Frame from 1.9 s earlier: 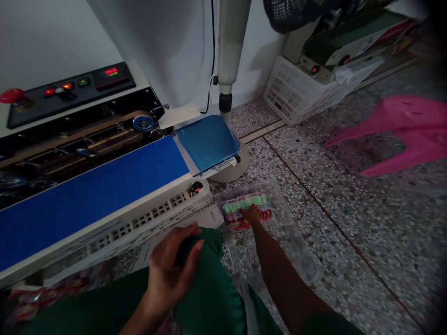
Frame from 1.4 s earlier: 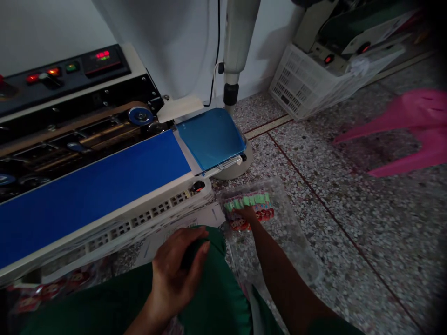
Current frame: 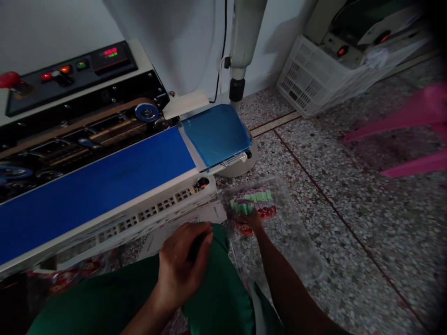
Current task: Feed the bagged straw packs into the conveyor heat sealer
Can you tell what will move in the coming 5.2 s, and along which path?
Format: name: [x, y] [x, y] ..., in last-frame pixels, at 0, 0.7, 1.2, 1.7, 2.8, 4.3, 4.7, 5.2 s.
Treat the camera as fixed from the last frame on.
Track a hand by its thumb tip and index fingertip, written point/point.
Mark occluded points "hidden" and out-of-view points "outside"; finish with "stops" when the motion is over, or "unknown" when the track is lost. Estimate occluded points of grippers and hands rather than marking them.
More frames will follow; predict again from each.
bunch of bagged straw packs: [244, 215] [253, 238] outside outside outside outside outside outside
left hand: [207, 241]/[212, 229] [233, 279]/[216, 198] [24, 265]/[44, 227] outside/[32, 217] outside/[1, 202] [12, 231]/[26, 199] [8, 236]/[32, 200] [6, 236]/[38, 197]
right hand: [242, 215]/[248, 210] [249, 236]/[251, 211] outside outside [31, 143]/[46, 134] [24, 171]/[44, 162] [13, 167]/[39, 168] [17, 168]/[39, 164]

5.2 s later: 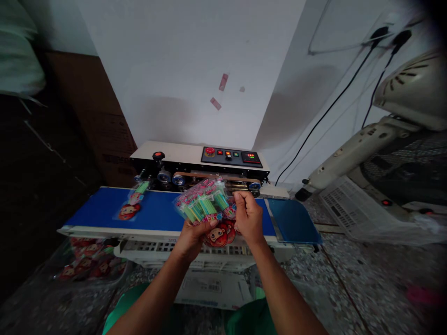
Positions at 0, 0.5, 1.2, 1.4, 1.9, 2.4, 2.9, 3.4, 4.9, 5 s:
bagged green straw pack: hidden [232, 198] [273, 206] [265, 207] [225, 205] [169, 202] [169, 202] hidden hidden hidden
bagged green straw pack: hidden hidden hidden hidden [226, 195] [273, 204] [241, 206] hidden hidden hidden
bagged green straw pack: hidden hidden hidden hidden hidden hidden hidden hidden [224, 198] [241, 195]
left hand: [217, 221]/[214, 206] [216, 219]/[214, 209] [214, 219]/[211, 208] [214, 219]/[211, 208] [214, 220]/[212, 209] [217, 225]/[215, 212] stops
right hand: [238, 196]/[234, 195] [243, 196]/[242, 197] [284, 199]/[282, 196] [275, 198]/[273, 195] [234, 192]/[230, 192] [283, 196]/[279, 197] [246, 192]/[242, 192] [228, 199]/[225, 199] [236, 194]/[231, 194] [253, 190]/[246, 190]

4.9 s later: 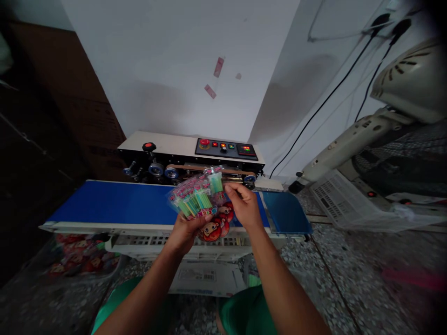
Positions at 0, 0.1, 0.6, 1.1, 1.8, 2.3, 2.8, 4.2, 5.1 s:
bagged green straw pack: [219, 191] [236, 188] [261, 198] [220, 197] [136, 194] [136, 194] hidden hidden hidden
bagged green straw pack: hidden hidden hidden hidden [270, 196] [239, 200] hidden hidden hidden
bagged green straw pack: hidden hidden hidden hidden hidden hidden [222, 199] [220, 188] [220, 188]
right hand: [231, 187]/[225, 187] [248, 183]/[241, 183] [268, 192]/[266, 193] [219, 198]/[214, 203] [271, 186]/[269, 191] [243, 187]/[243, 190] [235, 190]/[229, 191] [218, 193]/[213, 193] [271, 192]/[269, 192]

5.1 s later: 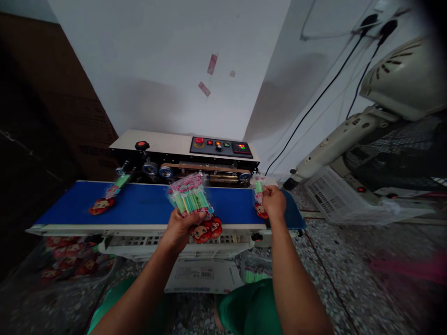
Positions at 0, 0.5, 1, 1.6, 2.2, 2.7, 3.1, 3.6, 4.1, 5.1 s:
bagged green straw pack: [260, 196] [219, 195] [157, 193] [157, 193] hidden hidden hidden hidden hidden hidden
bagged green straw pack: hidden hidden [264, 192] [230, 198] [230, 198] [230, 198] hidden hidden hidden hidden
bagged green straw pack: hidden hidden hidden hidden [217, 194] [261, 195] [241, 196] [195, 196] [128, 195] hidden
bagged green straw pack: hidden hidden hidden hidden hidden hidden hidden [213, 193] [263, 196] [169, 197]
right hand: [266, 189]/[264, 189] [218, 189]/[213, 187] [270, 183]/[267, 184] [230, 186]/[227, 184] [225, 187]/[219, 187] [269, 182]/[265, 188] [249, 180]/[249, 183] [221, 189]/[215, 185] [270, 185]/[267, 186] [245, 183]/[237, 181]

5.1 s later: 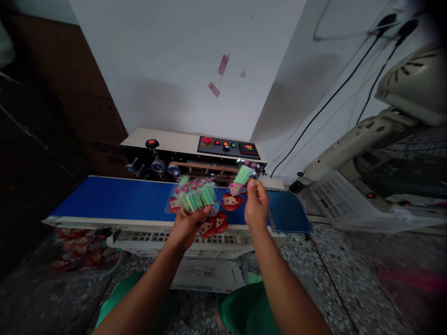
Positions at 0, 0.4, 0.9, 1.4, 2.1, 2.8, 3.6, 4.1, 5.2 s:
bagged green straw pack: [238, 187] [267, 196] [227, 187] [227, 187] [227, 187] hidden hidden hidden hidden
bagged green straw pack: hidden hidden hidden [258, 192] [235, 200] [235, 200] hidden hidden hidden
bagged green straw pack: hidden hidden hidden hidden hidden [271, 195] [207, 193] [159, 192] hidden
bagged green straw pack: hidden hidden hidden hidden hidden hidden hidden [239, 191] [220, 188]
right hand: [253, 183]/[244, 182] [275, 191]/[274, 193] [225, 194]/[219, 193] [267, 183]/[262, 183] [235, 187]/[229, 184] [277, 188]/[275, 188] [226, 193]/[218, 193] [249, 188]/[243, 188] [214, 200]/[210, 200]

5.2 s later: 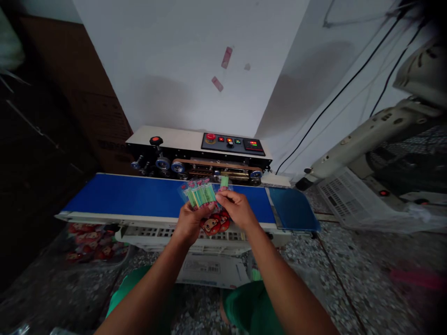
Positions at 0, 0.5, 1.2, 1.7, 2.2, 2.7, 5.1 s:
bagged green straw pack: hidden [277, 188] [229, 186] [229, 186] [229, 186] hidden hidden
bagged green straw pack: hidden hidden hidden hidden [266, 190] [255, 194] hidden
left hand: [216, 205]/[211, 198] [214, 205]/[208, 199] [221, 209]/[215, 199] [222, 208]/[217, 198] [218, 203]/[215, 201] [219, 205]/[218, 202] [296, 296]/[298, 281]
right hand: [218, 196]/[214, 197] [286, 182]/[281, 183] [223, 195]/[217, 196] [226, 193]/[221, 195] [278, 183]/[274, 182] [262, 181]/[262, 182] [283, 285]/[297, 295]

